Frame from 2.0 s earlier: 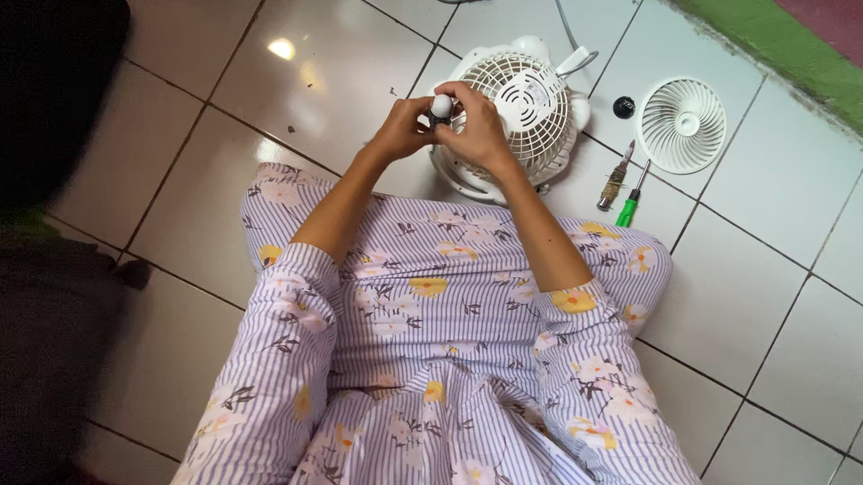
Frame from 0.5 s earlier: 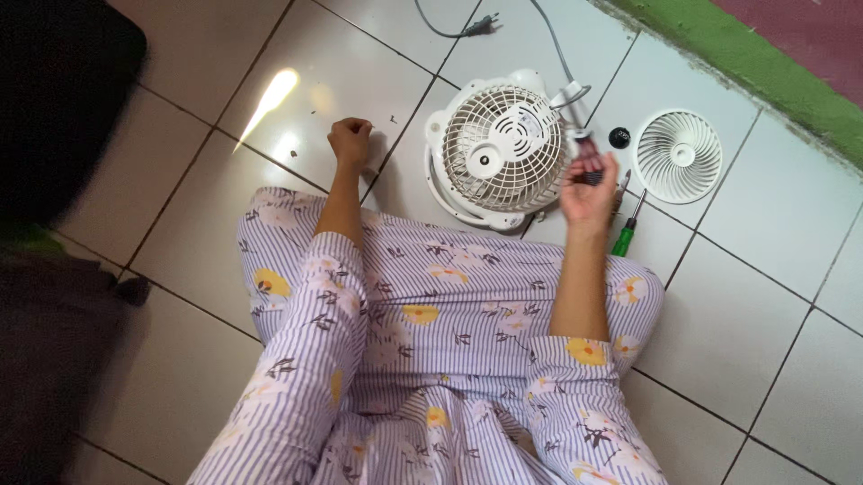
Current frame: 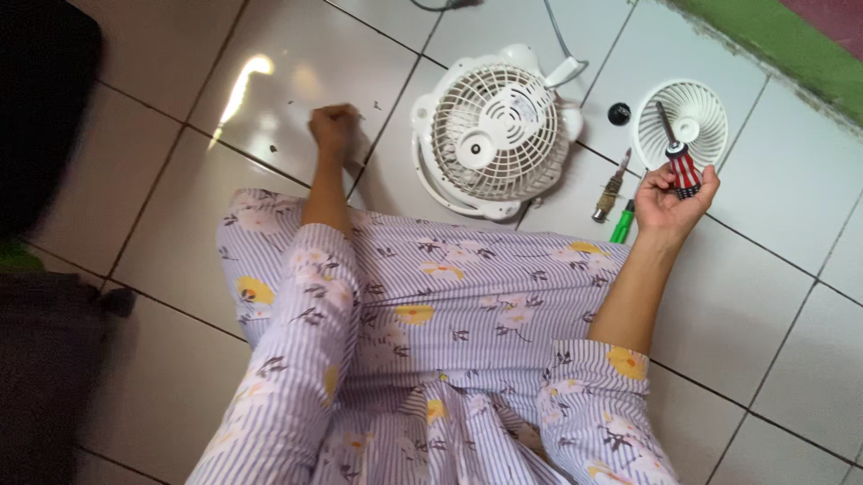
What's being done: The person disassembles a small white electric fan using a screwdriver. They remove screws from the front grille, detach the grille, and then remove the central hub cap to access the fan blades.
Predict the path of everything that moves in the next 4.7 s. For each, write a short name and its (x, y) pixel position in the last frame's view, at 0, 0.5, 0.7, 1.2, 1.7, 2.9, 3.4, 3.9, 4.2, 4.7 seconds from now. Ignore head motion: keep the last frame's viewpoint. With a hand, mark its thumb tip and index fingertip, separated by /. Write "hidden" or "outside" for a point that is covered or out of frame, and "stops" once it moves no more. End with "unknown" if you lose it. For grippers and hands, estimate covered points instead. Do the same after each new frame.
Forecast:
small white electric fan: (495, 132) (479, 150) (482, 139) (444, 109) (449, 101) (463, 92) (476, 134) (479, 135) stops
screwdriver with red stars-and-stripes handle: (680, 162) (682, 200) (684, 201) (682, 203) (668, 187) (491, 63) (520, 113) (541, 95) (545, 91) (459, 141)
left hand: (345, 104)/(343, 99) (526, 220)/(544, 205) (533, 209)/(533, 182) (514, 168)/(513, 164) (533, 174)/(541, 166) (405, 116)/(396, 93) (411, 143)/(413, 137) (448, 187)/(431, 180) (458, 206)/(452, 195) (431, 172)/(432, 167)
right hand: (714, 169)/(689, 166) (706, 207)/(687, 215) (711, 205)/(691, 211) (709, 207)/(688, 214) (688, 182)/(673, 187) (464, 85)/(503, 39) (504, 147)/(511, 105) (516, 132)/(541, 97) (519, 101)/(548, 72) (451, 135)/(471, 121)

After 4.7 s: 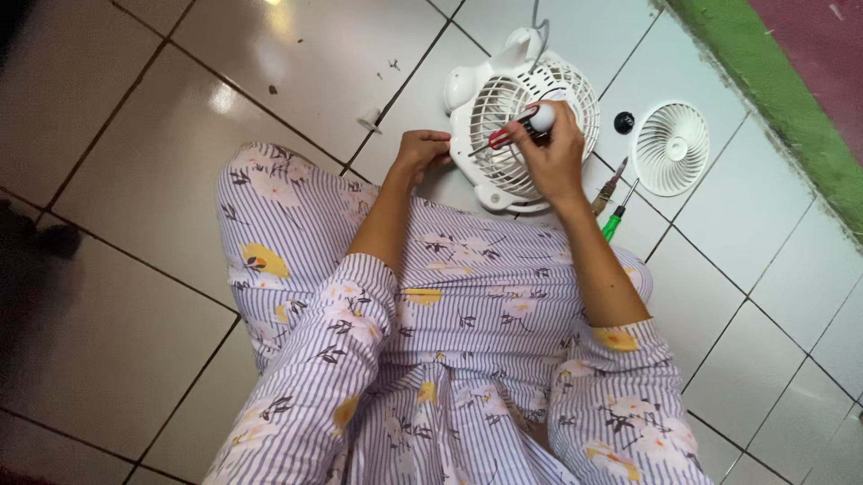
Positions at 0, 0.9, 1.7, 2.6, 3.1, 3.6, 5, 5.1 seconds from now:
small white electric fan: (523, 131) (527, 121) (535, 120) (538, 114) (542, 119) (549, 124) (576, 141) (582, 136)
screwdriver with red stars-and-stripes handle: (512, 132) (490, 146) (461, 139) hidden hidden hidden (501, 134) (506, 127)
left hand: (447, 145)/(449, 139) (453, 146)/(465, 120) (468, 153)/(464, 137) (462, 152)/(464, 133) (465, 154)/(470, 136) (472, 149)/(470, 124) (478, 145)/(490, 126) (479, 141)/(492, 121)
right hand: (507, 123)/(532, 112) (476, 144)/(499, 130) (460, 141)/(478, 124) (465, 146)/(453, 128) (465, 150)/(461, 123) (470, 144)/(482, 121) (499, 155)/(500, 115) (496, 153)/(507, 101)

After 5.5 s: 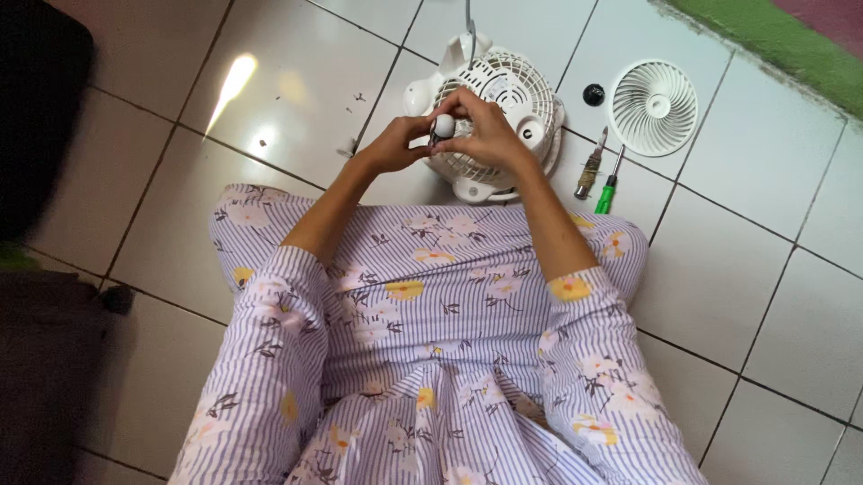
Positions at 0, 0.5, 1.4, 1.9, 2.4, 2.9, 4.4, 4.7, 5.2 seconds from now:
left hand: (438, 151)/(445, 128) (436, 142)/(425, 129) (438, 147)/(444, 126) (440, 151)/(438, 125) (437, 154)/(440, 126) (436, 153)/(433, 125) stops
right hand: (435, 152)/(441, 115) (425, 136)/(452, 120) (447, 145)/(442, 110) (445, 138)/(421, 122) (429, 141)/(433, 118) (425, 143)/(430, 118) (420, 143)/(431, 91) (429, 140)/(430, 104) (424, 138)/(432, 108)

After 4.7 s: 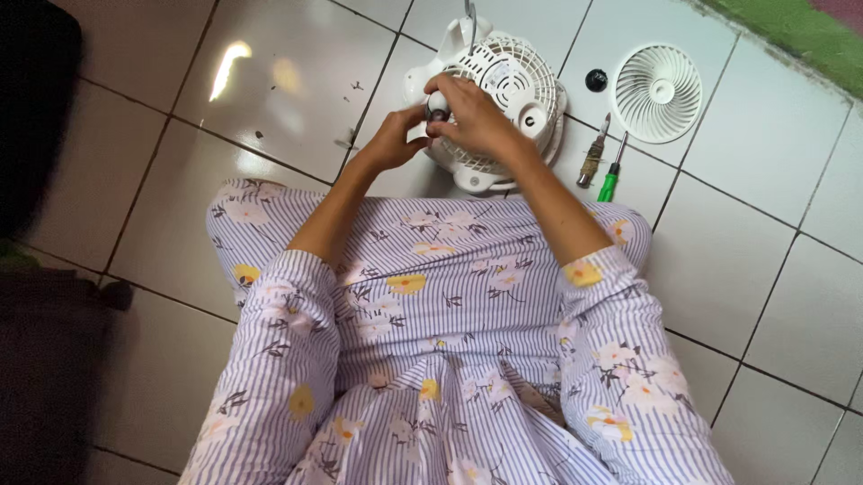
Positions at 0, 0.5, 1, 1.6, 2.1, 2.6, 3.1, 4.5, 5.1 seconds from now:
screwdriver with red stars-and-stripes handle: (437, 113) (439, 115) (437, 119) (437, 121) (438, 118) (432, 119) (425, 129) (437, 114) (586, 97)
left hand: (432, 141)/(437, 112) (433, 144)/(431, 114) (436, 146)/(434, 119) (439, 148)/(437, 114) (440, 143)/(438, 110) (442, 140)/(434, 118) (415, 133)/(424, 140) (413, 125)/(418, 123) (419, 94)/(400, 75)
right hand: (432, 131)/(432, 92) (427, 129)/(435, 97) (422, 135)/(439, 106) (428, 136)/(435, 107) (427, 132)/(446, 105) (424, 120)/(443, 109) (438, 138)/(429, 133) (439, 126)/(438, 96) (602, 132)/(589, 117)

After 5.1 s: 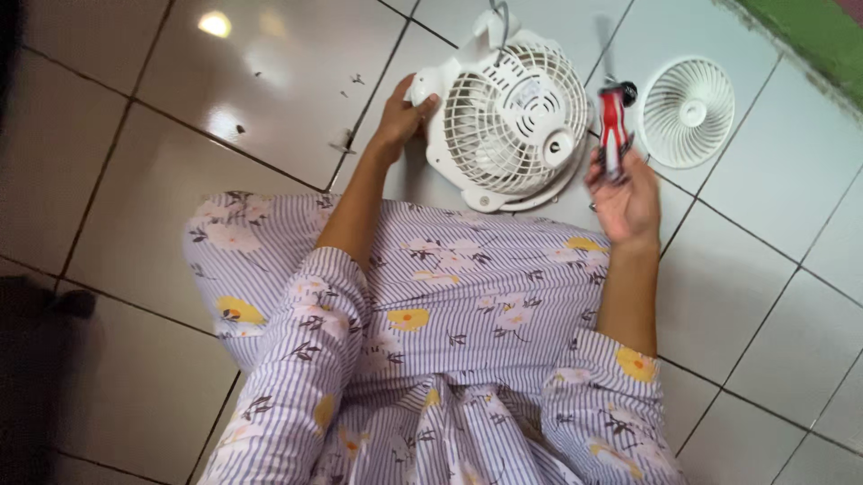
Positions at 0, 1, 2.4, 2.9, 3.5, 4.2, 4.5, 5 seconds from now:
small white electric fan: (506, 119) (535, 114) (547, 123) (555, 142) (572, 155) (557, 167) (552, 179) (519, 167)
screwdriver with red stars-and-stripes handle: (612, 119) (678, 160) (753, 145) (719, 171) (707, 181) (688, 197) (690, 204) (714, 209)
left hand: (435, 98)/(413, 76) (439, 122)/(425, 92) (441, 142)/(434, 120) (452, 167)/(445, 132) (467, 180)/(458, 137) (448, 113)/(457, 139) (467, 111)/(477, 96) (446, 78)/(474, 97)
right hand: (627, 155)/(613, 138) (615, 169)/(637, 167) (671, 146)/(705, 155) (660, 165)/(684, 174) (655, 177)/(666, 180) (642, 199)/(648, 197) (637, 203)/(652, 211) (662, 216)/(670, 214)

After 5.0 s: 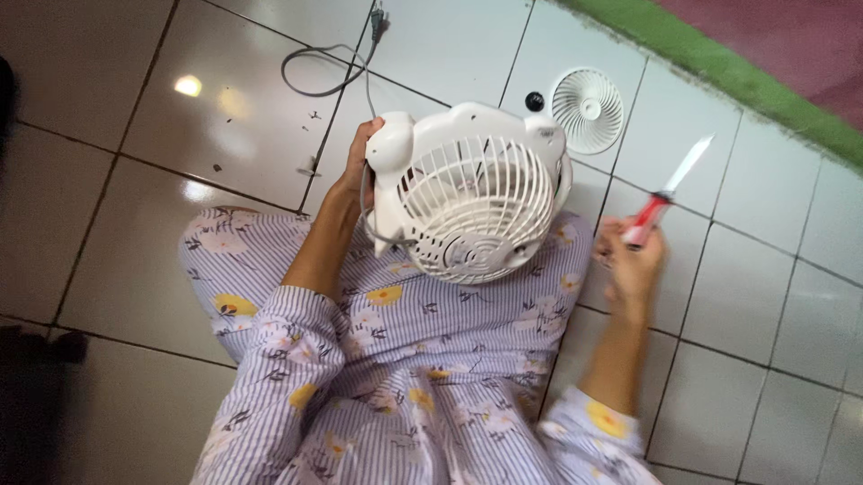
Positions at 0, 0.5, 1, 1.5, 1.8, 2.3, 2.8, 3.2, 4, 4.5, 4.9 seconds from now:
small white electric fan: (465, 193) (474, 196) (469, 195) (472, 175) (474, 184) (473, 205) (472, 225) (474, 225) (474, 206) (472, 201) (461, 129)
screwdriver with red stars-and-stripes handle: (653, 212) (548, 214) (622, 167) (618, 157) (615, 165) (605, 191) (627, 210) (507, 245) (483, 207) (485, 199) (484, 207)
left hand: (378, 119)/(412, 130) (387, 129)/(419, 136) (376, 131)/(406, 135) (375, 106)/(398, 118) (383, 114)/(412, 125) (376, 115)/(360, 131) (468, 119)/(460, 140) (469, 112)/(449, 151) (455, 116)/(472, 138) (445, 113)/(458, 131) (432, 110)/(427, 126)
right hand: (607, 223)/(614, 220) (550, 231)/(558, 195) (583, 192)/(611, 210) (580, 168)/(594, 180) (576, 175)/(591, 186) (574, 197)/(588, 179) (603, 229)/(618, 213) (511, 273)/(510, 231) (481, 223)/(501, 211) (513, 238)/(500, 225) (491, 215)/(499, 199)

